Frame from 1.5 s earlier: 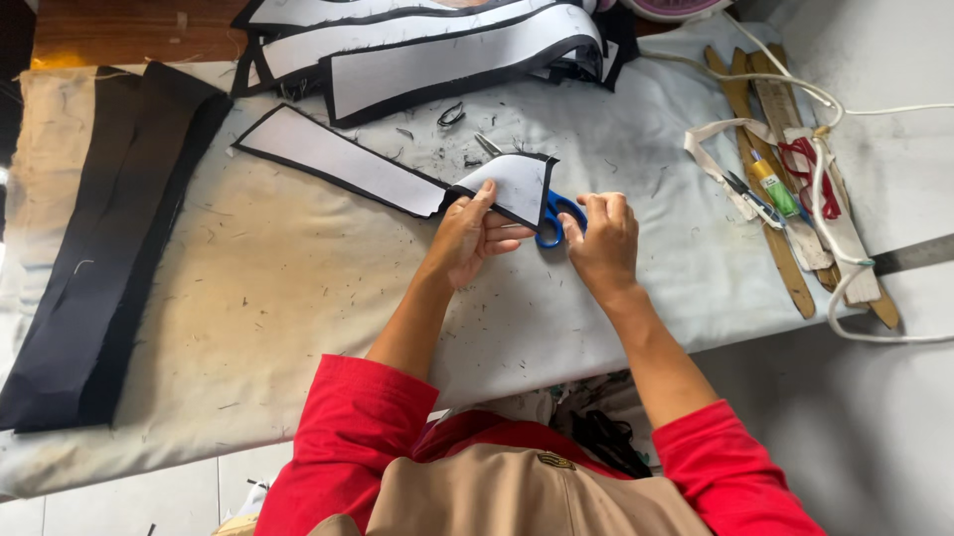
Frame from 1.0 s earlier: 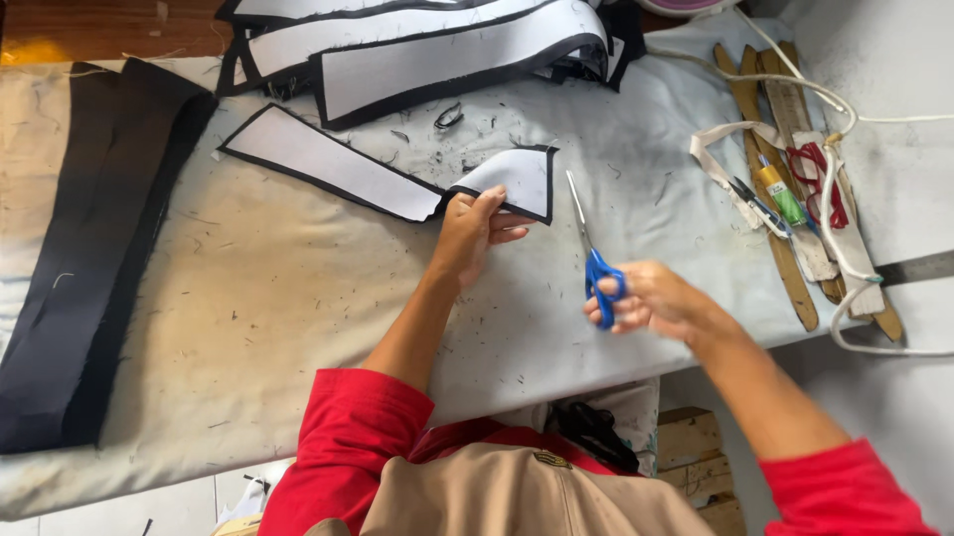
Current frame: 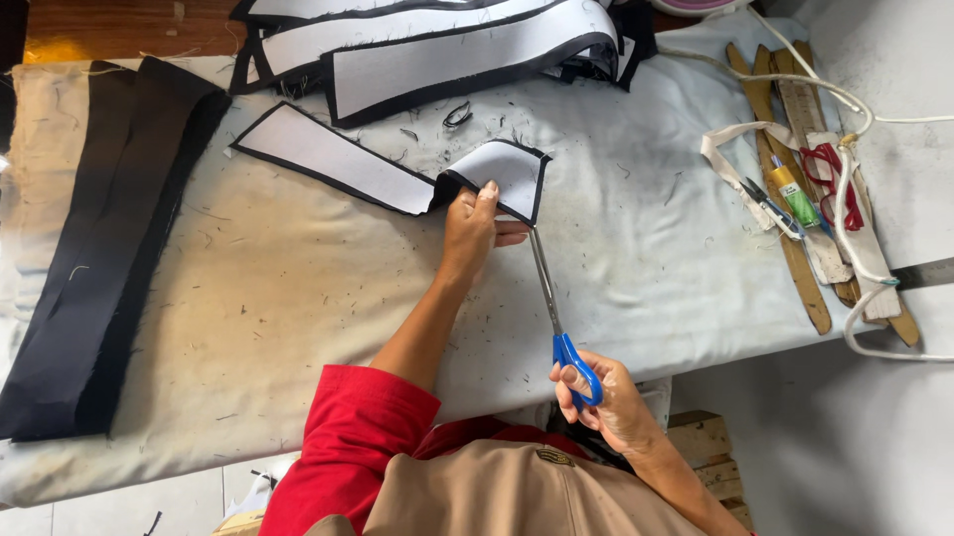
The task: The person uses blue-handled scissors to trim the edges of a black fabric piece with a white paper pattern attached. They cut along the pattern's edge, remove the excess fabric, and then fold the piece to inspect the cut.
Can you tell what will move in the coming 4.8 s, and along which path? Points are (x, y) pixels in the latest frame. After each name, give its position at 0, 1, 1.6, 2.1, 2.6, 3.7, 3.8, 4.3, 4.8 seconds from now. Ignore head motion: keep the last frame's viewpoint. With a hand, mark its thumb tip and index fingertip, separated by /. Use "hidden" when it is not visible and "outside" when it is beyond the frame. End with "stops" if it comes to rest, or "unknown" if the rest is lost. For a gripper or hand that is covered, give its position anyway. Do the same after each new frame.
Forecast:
blue-handled scissors: (558, 326) (559, 327) (560, 327) (657, 186) (675, 200) stops
black fabric collar piece with white interfacing: (400, 185) (400, 184) (400, 184) (407, 184) (523, 210) (544, 281) (543, 288) (529, 299) (500, 303)
left hand: (495, 191)/(494, 213) (497, 193)/(499, 213) (498, 193)/(497, 214) (535, 213)/(534, 220) (397, 168)/(389, 176) (527, 188)/(489, 142) (542, 213)/(541, 160) (505, 203)/(518, 186) (513, 200)/(520, 196)
right hand: (563, 379)/(556, 389) (565, 379)/(556, 391) (562, 380)/(560, 394) (644, 209)/(655, 200) (696, 261)/(701, 242) (556, 222)/(547, 226) (538, 222)/(533, 219) (526, 213)/(519, 203) (562, 198)/(538, 193)

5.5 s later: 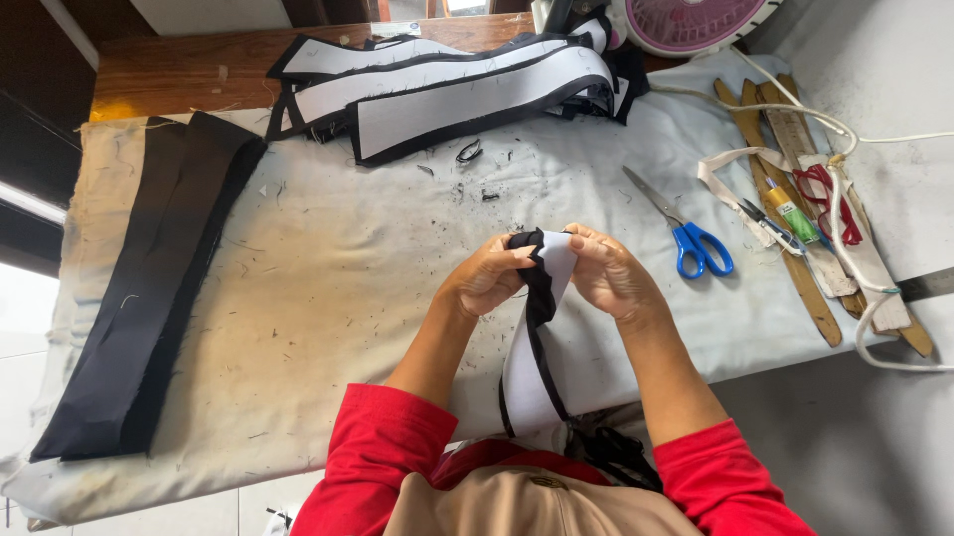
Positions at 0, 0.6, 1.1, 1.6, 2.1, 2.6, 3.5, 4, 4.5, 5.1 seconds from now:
black fabric collar piece with white interfacing: (532, 331) (532, 332) (527, 334) (530, 332) (531, 325) (541, 328) (541, 327) (513, 246) (489, 292) (477, 376)
left hand: (539, 265)/(542, 257) (543, 270)/(546, 249) (527, 257)/(531, 249) (528, 249)/(538, 238) (521, 240)/(523, 228) (533, 247)/(535, 224) (545, 256)/(545, 244) (413, 191)/(435, 191) (444, 198)/(449, 213) (555, 264)/(557, 238)
right hand: (570, 247)/(565, 249) (548, 272)/(556, 257) (544, 269)/(547, 262) (556, 268)/(554, 258) (556, 249)/(570, 234) (565, 237)/(556, 221) (564, 226)/(580, 236) (560, 291)/(574, 294) (527, 343)/(505, 301) (559, 252)/(562, 267)

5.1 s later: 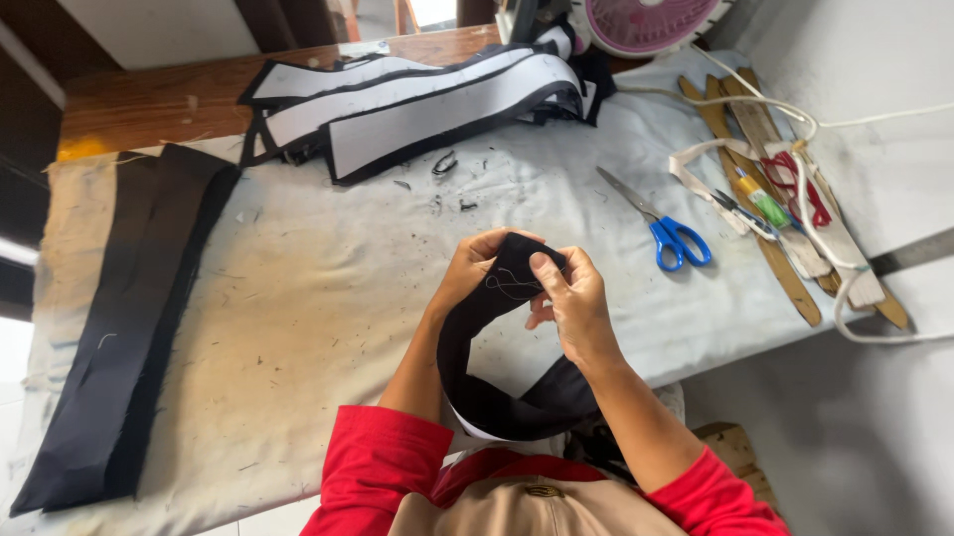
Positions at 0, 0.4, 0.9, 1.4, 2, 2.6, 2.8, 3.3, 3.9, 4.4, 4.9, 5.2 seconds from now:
black fabric collar piece with white interfacing: (465, 387) (467, 384) (467, 385) (462, 382) (483, 382) (496, 389) (482, 347) (444, 309) (508, 209) (409, 169) (532, 155) (460, 159)
left hand: (533, 270)/(534, 245) (528, 256)/(529, 245) (518, 257)/(522, 244) (508, 250)/(510, 244) (502, 247)/(504, 249) (516, 232)/(519, 225) (439, 203)/(440, 195) (313, 228)/(312, 225) (510, 253)/(513, 260) (469, 202)/(468, 197) (525, 223)/(517, 205) (444, 218)/(465, 229)
right hand: (536, 259)/(541, 272) (536, 267)/(542, 268) (550, 257)/(546, 261) (564, 263)/(556, 261) (575, 245)/(574, 243) (546, 271)/(545, 242) (498, 378)/(473, 329) (495, 473)/(465, 397) (551, 272)/(539, 254) (467, 236)/(476, 234) (543, 199)/(535, 222) (493, 262)/(494, 246)

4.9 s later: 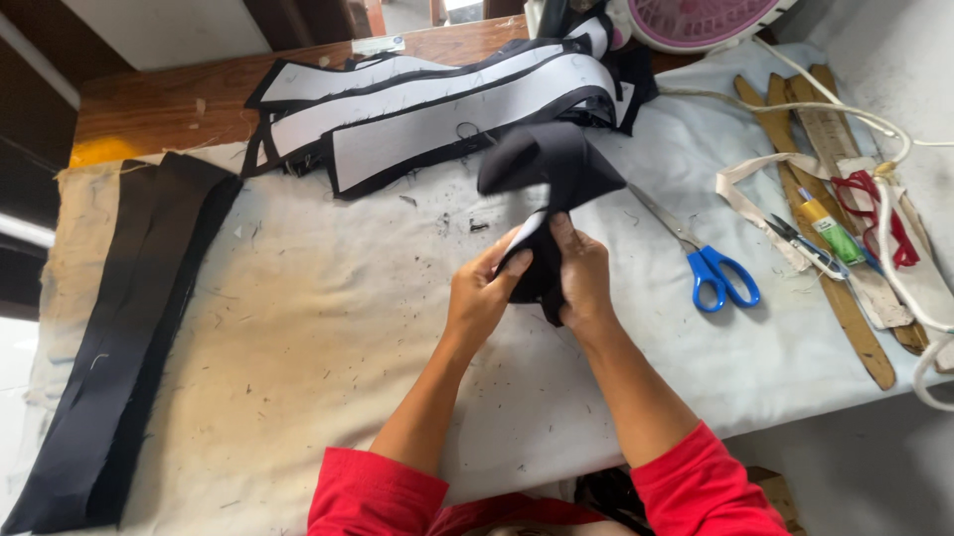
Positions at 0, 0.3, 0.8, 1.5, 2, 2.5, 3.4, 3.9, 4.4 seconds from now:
black fabric collar piece with white interfacing: (549, 179) (466, 182) (472, 175) (468, 317) (486, 322) (490, 184) (465, 194) (435, 200) (444, 234)
left hand: (534, 260)/(527, 237) (448, 246)/(471, 257) (515, 259)/(506, 252) (518, 279)/(516, 276) (522, 285)/(518, 290) (490, 244)/(501, 255) (480, 241)/(493, 266) (460, 243)/(477, 237) (482, 251)/(487, 232)
right hand: (561, 226)/(551, 250) (496, 302)/(500, 282) (522, 252)/(518, 252) (520, 263)/(533, 285) (501, 268)/(512, 254) (506, 256)/(533, 242) (529, 267)/(529, 255) (543, 259)/(545, 255) (544, 270)/(540, 226)

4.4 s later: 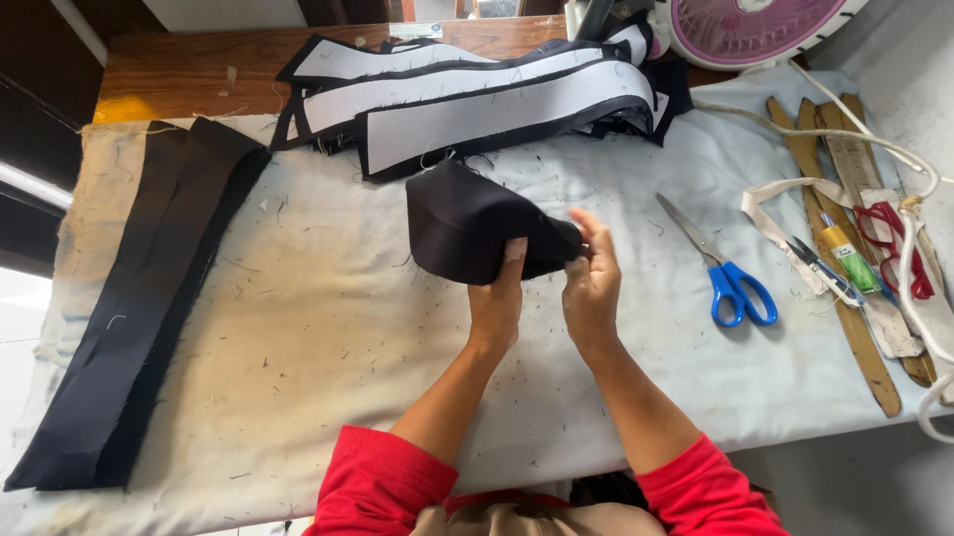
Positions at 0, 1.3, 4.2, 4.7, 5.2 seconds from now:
black fabric collar piece with white interfacing: (480, 223) (451, 177) (428, 225) (411, 193) (431, 180)
left hand: (519, 244)/(524, 225) (533, 254)/(539, 242) (513, 281)/(511, 266) (524, 228)/(510, 210) (545, 219)/(498, 206)
right hand: (575, 268)/(575, 224) (551, 263)/(539, 261) outside (560, 222)/(557, 221) (560, 237)/(561, 233)

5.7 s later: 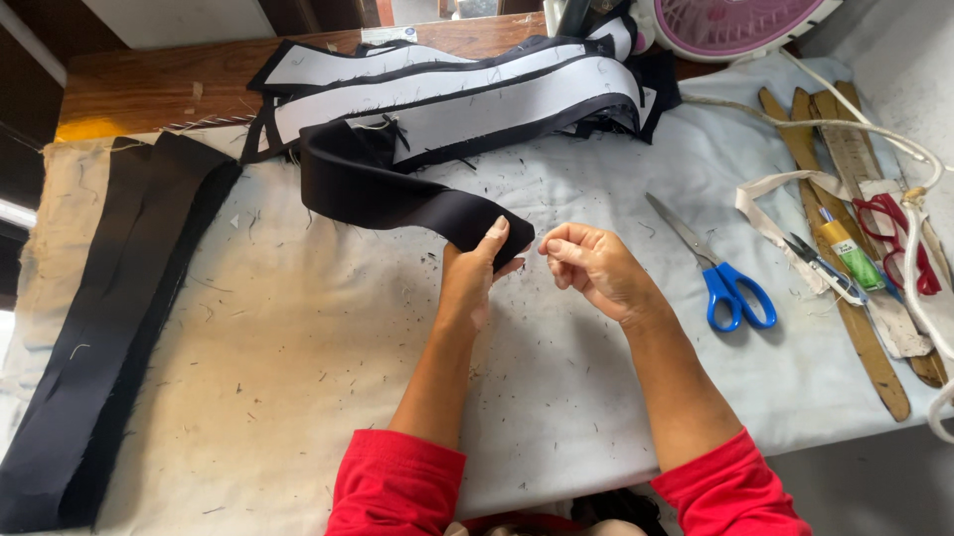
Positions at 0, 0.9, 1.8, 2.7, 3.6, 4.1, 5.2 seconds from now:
black fabric collar piece with white interfacing: (391, 194) (405, 199) (398, 205) (516, 226) (532, 256) (534, 256) (549, 267)
left hand: (511, 222)/(507, 228) (522, 238)/(514, 243) (517, 233)/(510, 216) (328, 225)/(342, 238) (523, 265)/(520, 238) (521, 271)/(519, 242) (471, 317)/(458, 298)
right hand: (549, 250)/(545, 254) (597, 226)/(601, 232) (552, 247)/(539, 230) (687, 198)/(693, 193) (602, 260)/(606, 239) (624, 254)/(617, 237) (702, 193)/(700, 215)

